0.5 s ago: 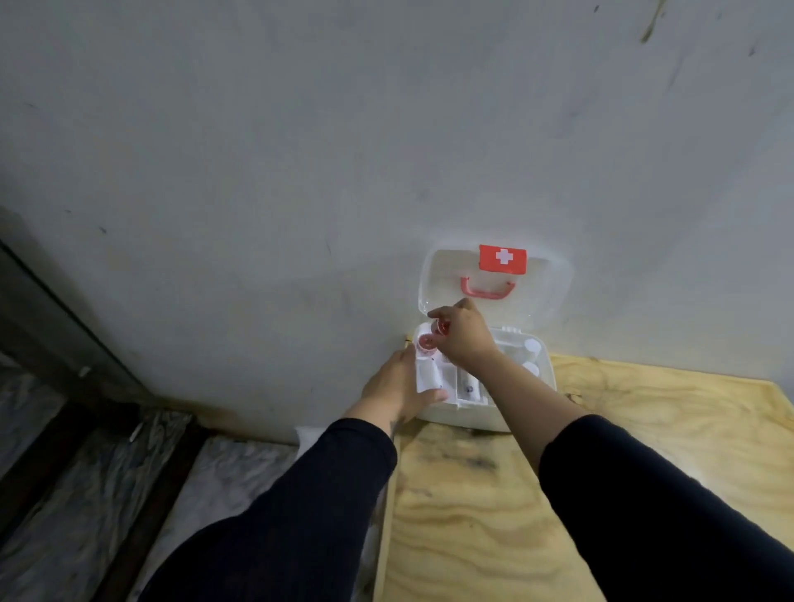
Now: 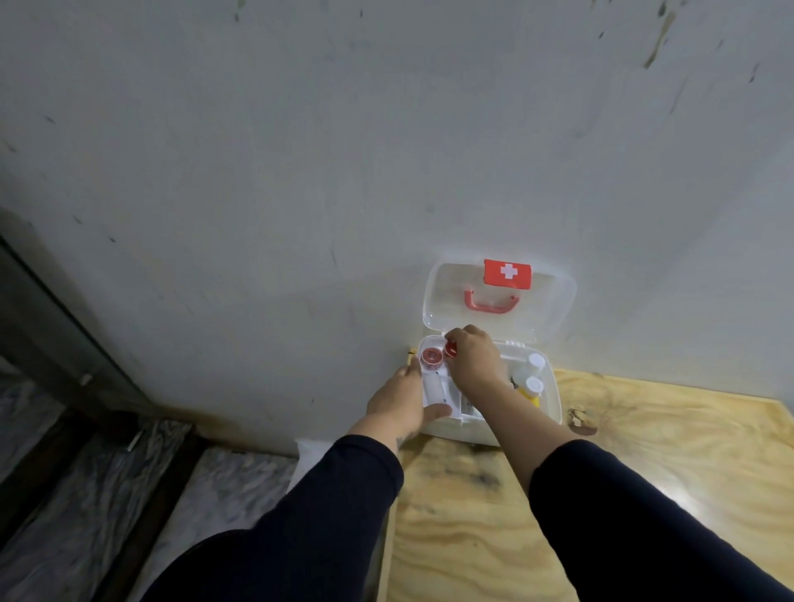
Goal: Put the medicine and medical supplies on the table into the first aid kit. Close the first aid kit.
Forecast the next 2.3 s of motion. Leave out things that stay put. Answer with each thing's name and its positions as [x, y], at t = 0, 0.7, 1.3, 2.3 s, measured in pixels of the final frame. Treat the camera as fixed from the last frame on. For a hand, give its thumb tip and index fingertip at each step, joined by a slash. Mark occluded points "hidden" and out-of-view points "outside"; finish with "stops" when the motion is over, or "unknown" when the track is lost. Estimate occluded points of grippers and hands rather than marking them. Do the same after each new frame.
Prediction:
clear first aid kit lid with red handle and latch: [499, 303] [494, 304] [493, 328] [487, 362]
left hand: [454, 407]/[428, 365] [453, 410]/[439, 372] [467, 294]/[437, 267] [487, 389]/[474, 330]
right hand: [459, 354]/[450, 340] [518, 300]/[520, 264] [534, 346]/[527, 329] [508, 400]/[523, 349]

